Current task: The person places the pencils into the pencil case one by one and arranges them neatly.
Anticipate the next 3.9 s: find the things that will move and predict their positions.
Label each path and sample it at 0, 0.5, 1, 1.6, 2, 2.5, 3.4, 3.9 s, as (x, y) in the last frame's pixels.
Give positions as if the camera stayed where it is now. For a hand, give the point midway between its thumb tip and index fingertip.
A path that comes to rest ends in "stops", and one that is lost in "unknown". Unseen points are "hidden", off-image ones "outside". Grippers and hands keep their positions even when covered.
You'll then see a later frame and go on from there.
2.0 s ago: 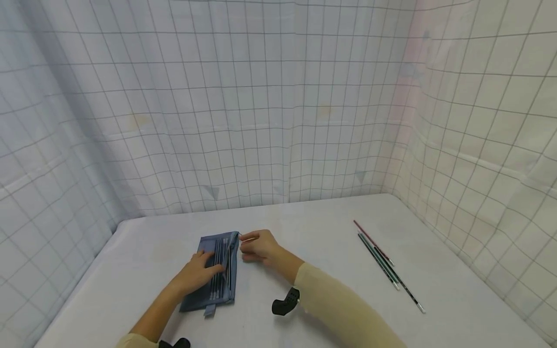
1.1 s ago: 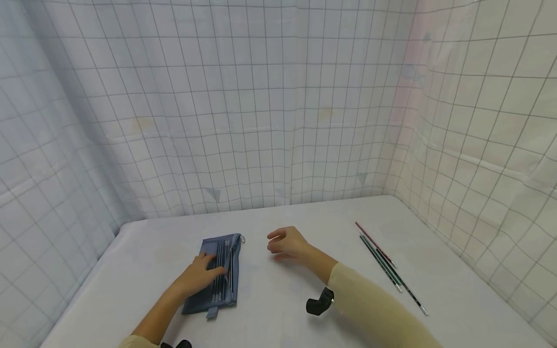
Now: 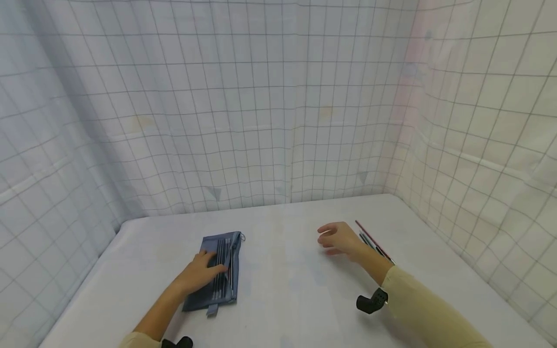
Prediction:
dark green pencil: (380, 262) (380, 262) (380, 262) (380, 262) (380, 262) (378, 261) (372, 252) (365, 249)
right hand: (309, 236) (332, 239) (350, 245) (366, 254) (370, 262) (368, 261) (363, 251) (356, 247)

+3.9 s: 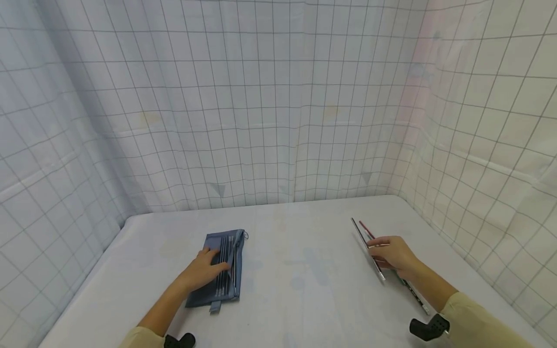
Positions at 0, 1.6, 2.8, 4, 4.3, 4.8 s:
dark green pencil: (368, 249) (319, 252) (263, 264) (233, 263) (229, 262) hidden
right hand: (358, 248) (309, 251) (254, 264) (226, 258) (223, 256) (229, 253)

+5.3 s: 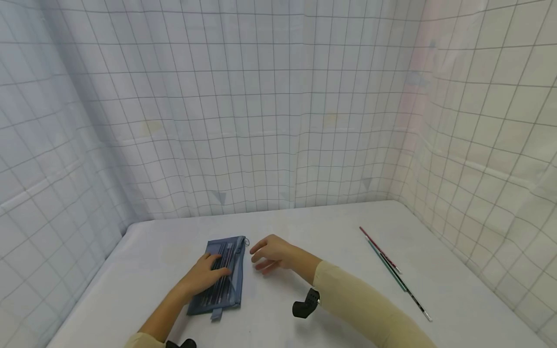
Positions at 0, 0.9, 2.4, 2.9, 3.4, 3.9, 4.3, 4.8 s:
right hand: (242, 257) (266, 252) (321, 243) (345, 240) (365, 246) stops

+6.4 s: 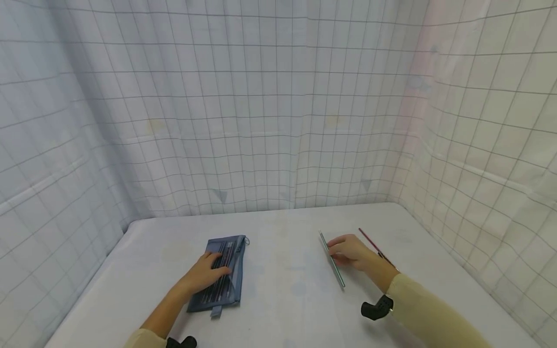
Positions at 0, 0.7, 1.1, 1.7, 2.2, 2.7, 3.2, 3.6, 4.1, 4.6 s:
teal green pencil: (332, 260) (299, 261) (278, 265) (251, 267) (241, 268) (233, 265) hidden hidden hidden hidden
right hand: (319, 249) (286, 252) (264, 257) (238, 261) (231, 258) (226, 257) (225, 256) (228, 256) (238, 252) (249, 250)

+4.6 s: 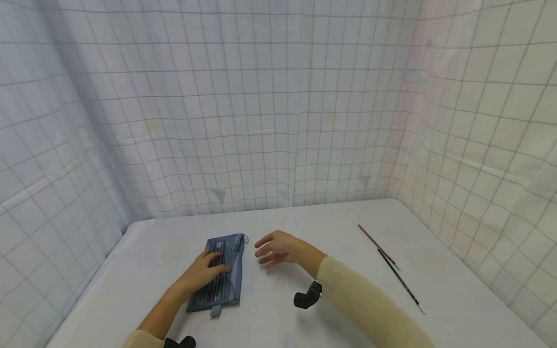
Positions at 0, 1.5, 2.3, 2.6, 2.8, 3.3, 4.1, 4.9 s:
right hand: (249, 250) (281, 245) (302, 243) (312, 242) (318, 240) (329, 241) (354, 241) (379, 254)

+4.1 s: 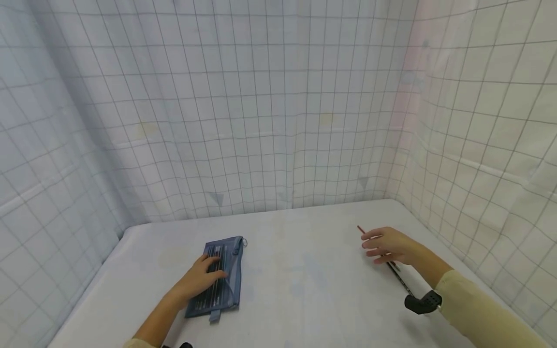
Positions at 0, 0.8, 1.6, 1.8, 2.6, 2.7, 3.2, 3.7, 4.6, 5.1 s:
black pencil with white eraser: (401, 282) (401, 282) (400, 281) (401, 280) (385, 269) (379, 266) (361, 261) (347, 261) (307, 261) (288, 261)
right hand: (354, 242) (379, 256) (382, 271) (381, 270) (367, 257) (364, 256) (347, 252) (333, 252) (293, 253) (275, 252)

